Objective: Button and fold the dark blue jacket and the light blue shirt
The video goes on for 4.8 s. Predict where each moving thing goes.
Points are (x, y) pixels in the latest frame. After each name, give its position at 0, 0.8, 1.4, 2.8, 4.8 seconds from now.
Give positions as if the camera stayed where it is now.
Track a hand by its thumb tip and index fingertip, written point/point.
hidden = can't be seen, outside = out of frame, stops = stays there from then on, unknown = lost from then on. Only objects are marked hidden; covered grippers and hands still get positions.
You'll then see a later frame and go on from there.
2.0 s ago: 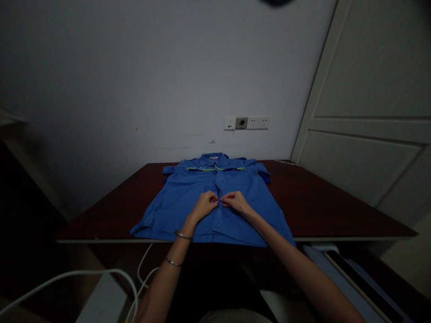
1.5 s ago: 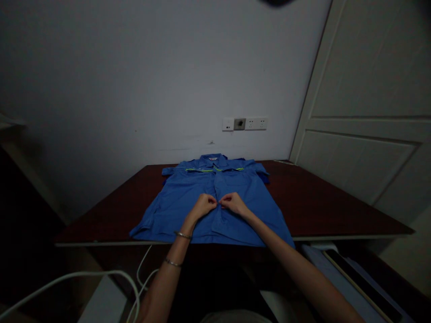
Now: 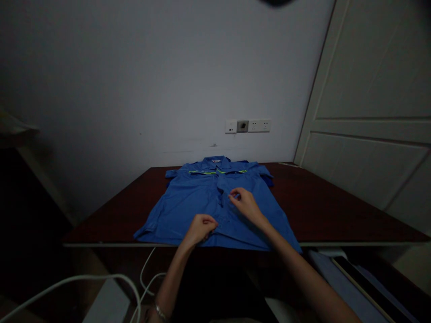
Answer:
left hand: (218, 224)/(217, 227) (223, 221)/(216, 227) (218, 222)/(213, 228) (217, 222)/(217, 220) (210, 156)/(209, 158)
right hand: (229, 198)/(228, 198) (221, 223)/(222, 223) (219, 220)/(221, 221) (219, 218)/(220, 217) (268, 193)/(266, 199)

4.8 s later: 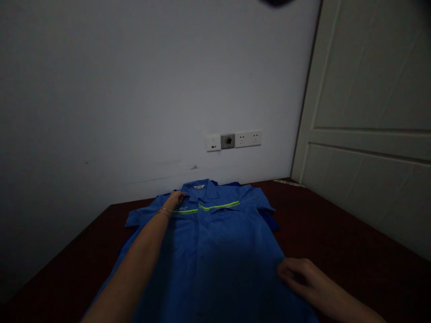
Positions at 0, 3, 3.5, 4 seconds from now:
light blue shirt: (199, 247) (6, 243) (87, 258) (87, 258)
dark blue jacket: (268, 218) (268, 218) (268, 218) (205, 216)
left hand: (189, 188)/(188, 190) (48, 78)/(32, 76) unknown
right hand: (282, 274)/(280, 284) (7, 307)/(40, 250) (207, 208)/(208, 195) (228, 195)/(232, 190)

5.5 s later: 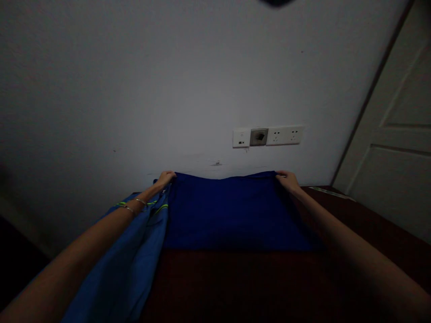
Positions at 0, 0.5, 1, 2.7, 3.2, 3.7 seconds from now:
dark blue jacket: (229, 214) (239, 238) outside hidden (227, 270) (227, 270)
left hand: (176, 177)/(176, 179) (108, 233)/(122, 232) outside unknown

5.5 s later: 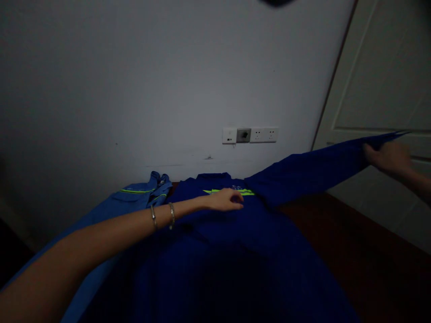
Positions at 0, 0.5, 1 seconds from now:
dark blue jacket: (222, 242) (223, 257) hidden
left hand: (241, 208)/(245, 204) (253, 261)/(255, 252) unknown
right hand: (356, 147)/(368, 157) (319, 191)/(332, 194) (250, 178)/(248, 175)

